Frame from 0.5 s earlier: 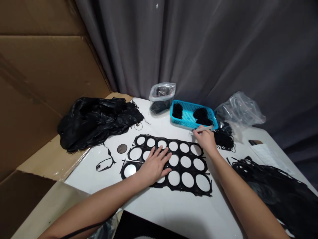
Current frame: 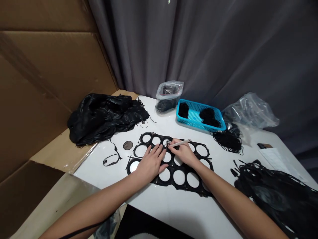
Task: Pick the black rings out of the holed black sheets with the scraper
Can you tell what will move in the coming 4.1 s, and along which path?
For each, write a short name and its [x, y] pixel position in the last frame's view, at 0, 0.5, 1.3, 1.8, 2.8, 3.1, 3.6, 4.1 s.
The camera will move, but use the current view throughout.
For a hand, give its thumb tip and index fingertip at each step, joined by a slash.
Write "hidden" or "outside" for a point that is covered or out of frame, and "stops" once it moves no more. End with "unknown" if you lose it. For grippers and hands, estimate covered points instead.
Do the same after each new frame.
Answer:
white scraper: [179, 143] [173, 155] [179, 145] [175, 151] [202, 152] [194, 149] [182, 161] [180, 149]
small bunch of black rings: [168, 143] [168, 144] [168, 144] [172, 147] [184, 156] [180, 152] hidden hidden
left hand: [168, 164]/[166, 150] [168, 164]/[166, 150] [168, 164]/[167, 150] [167, 164]/[167, 150] [177, 154]/[182, 136] [174, 148]/[176, 140] [162, 178]/[165, 165] [161, 178]/[166, 166]
right hand: [170, 146]/[173, 149] [169, 150]/[168, 153] [168, 147]/[169, 150] [168, 149]/[167, 152] [192, 159]/[195, 158] [185, 153]/[189, 153] [169, 162]/[170, 166] [179, 148]/[178, 152]

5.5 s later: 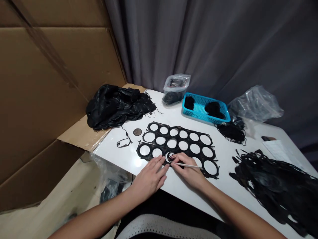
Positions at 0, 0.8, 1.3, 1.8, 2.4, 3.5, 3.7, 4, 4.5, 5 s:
white scraper: [187, 165] [178, 174] [211, 132] [186, 144] [176, 146] [172, 156] [170, 161] [176, 136] [159, 150] [157, 157]
small bunch of black rings: [170, 157] [170, 156] [195, 132] [171, 147] [161, 150] [160, 154] [160, 154] [155, 153] [148, 151] [146, 152]
left hand: [165, 176]/[170, 165] [165, 175]/[169, 165] [163, 177]/[169, 168] [155, 173]/[158, 162] [158, 172]/[157, 155] [157, 174]/[158, 163] [157, 174]/[159, 163] [157, 174]/[159, 164] [149, 175]/[151, 164] [149, 175]/[150, 163]
right hand: [173, 163]/[175, 166] [174, 162]/[170, 162] [194, 132]/[199, 137] [174, 146]/[179, 145] [161, 154]/[166, 156] [161, 159]/[163, 163] [160, 163]/[162, 167] [172, 137]/[172, 141] [148, 155]/[152, 158] [149, 158]/[151, 162]

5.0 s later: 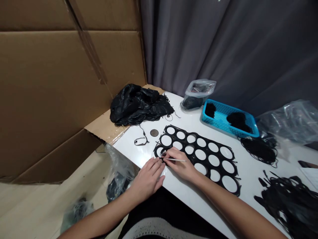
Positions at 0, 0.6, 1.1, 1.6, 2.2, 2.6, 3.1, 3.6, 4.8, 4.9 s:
white scraper: [174, 159] [177, 159] [175, 164] [172, 156] [208, 128] [211, 135] [206, 134] [191, 148] [194, 145] [200, 139]
small bunch of black rings: [163, 153] [163, 152] [163, 153] [176, 145] [192, 136] [190, 142] [190, 138] [179, 145] [179, 145] [183, 141]
left hand: [164, 176]/[166, 164] [163, 175]/[166, 165] [163, 176]/[167, 165] [163, 175]/[167, 166] [168, 159]/[168, 157] [189, 145]/[191, 130] [180, 139]/[181, 136] [174, 160]/[175, 150] stops
right hand: [166, 159]/[168, 163] [165, 158]/[167, 162] [165, 160]/[166, 164] [171, 148]/[168, 150] [192, 131]/[197, 134] [192, 141]/[200, 143] [192, 137]/[197, 139] [180, 148]/[182, 151] [181, 145]/[184, 149] [186, 138]/[190, 142]

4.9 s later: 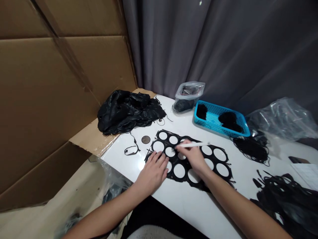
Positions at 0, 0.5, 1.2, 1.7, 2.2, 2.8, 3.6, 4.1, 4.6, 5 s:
white scraper: [193, 145] [184, 151] [183, 147] [197, 138] [197, 141] [184, 156] [197, 127] [186, 139] [186, 140] [185, 145]
small bunch of black rings: [176, 148] [172, 151] [174, 147] [182, 145] [181, 143] [172, 152] [186, 130] [174, 139] stops
left hand: [168, 168]/[170, 159] [168, 168]/[170, 158] [168, 168]/[170, 158] [168, 168]/[170, 159] [167, 167]/[169, 161] [166, 168]/[170, 157] [170, 159]/[171, 151] [172, 157]/[171, 146] stops
right hand: [179, 144]/[183, 148] [172, 154]/[176, 157] [176, 147]/[179, 151] [181, 141]/[186, 144] [182, 144]/[189, 146] [173, 155]/[176, 159] [187, 128]/[191, 132] [175, 142]/[178, 144] [175, 142]/[179, 145] [175, 144]/[178, 147]

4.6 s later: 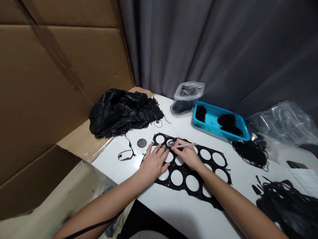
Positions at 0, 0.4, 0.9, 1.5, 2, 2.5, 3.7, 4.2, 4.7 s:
white scraper: [184, 145] [183, 151] [177, 156] [176, 134] [173, 141] [175, 130] [190, 119] [213, 141] [207, 142]
small bunch of black rings: [171, 143] [171, 144] [168, 141] [164, 138] [160, 140] [165, 133] [182, 118] [196, 141] [198, 142]
left hand: [169, 162]/[170, 151] [169, 163]/[169, 151] [169, 162]/[170, 151] [167, 161]/[165, 150] [167, 161]/[165, 150] [165, 160]/[165, 149] [164, 159]/[165, 149] [178, 157]/[179, 151] [179, 161]/[181, 152]
right hand: [172, 147]/[177, 150] [172, 149]/[176, 153] [174, 147]/[173, 150] [166, 139]/[170, 141] [163, 144]/[165, 147] [165, 134]/[169, 136] [181, 119]/[182, 124] [199, 139]/[201, 140] [201, 141]/[203, 141]

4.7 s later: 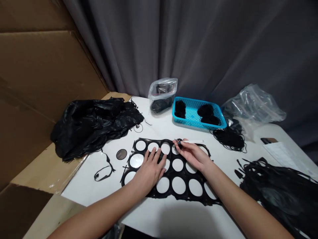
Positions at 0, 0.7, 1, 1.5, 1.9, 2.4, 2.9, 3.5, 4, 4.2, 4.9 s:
white scraper: [187, 141] [189, 148] [181, 148] [182, 148] [177, 152] [184, 149] [195, 131] [184, 104] [239, 167] [246, 209] [287, 210]
small bunch of black rings: [178, 143] [172, 154] [169, 147] [167, 148] [169, 163] [165, 155] [175, 137] [178, 111] [181, 112] stops
left hand: [164, 167]/[166, 156] [163, 164]/[167, 154] [163, 168]/[164, 157] [163, 168]/[165, 157] [167, 162]/[168, 144] [163, 155]/[160, 141] [158, 150]/[160, 142] [153, 154]/[155, 141] [169, 167]/[173, 155] [201, 202]/[206, 192] [219, 203]/[223, 204]
right hand: [180, 143]/[184, 141] [174, 153]/[180, 154] [168, 150]/[173, 153] [167, 151]/[172, 154] [171, 163]/[172, 161] [169, 156]/[175, 156] [178, 135]/[185, 137] [177, 113]/[178, 115] [215, 161]/[213, 163] [222, 192]/[221, 193] [248, 191]/[243, 191]

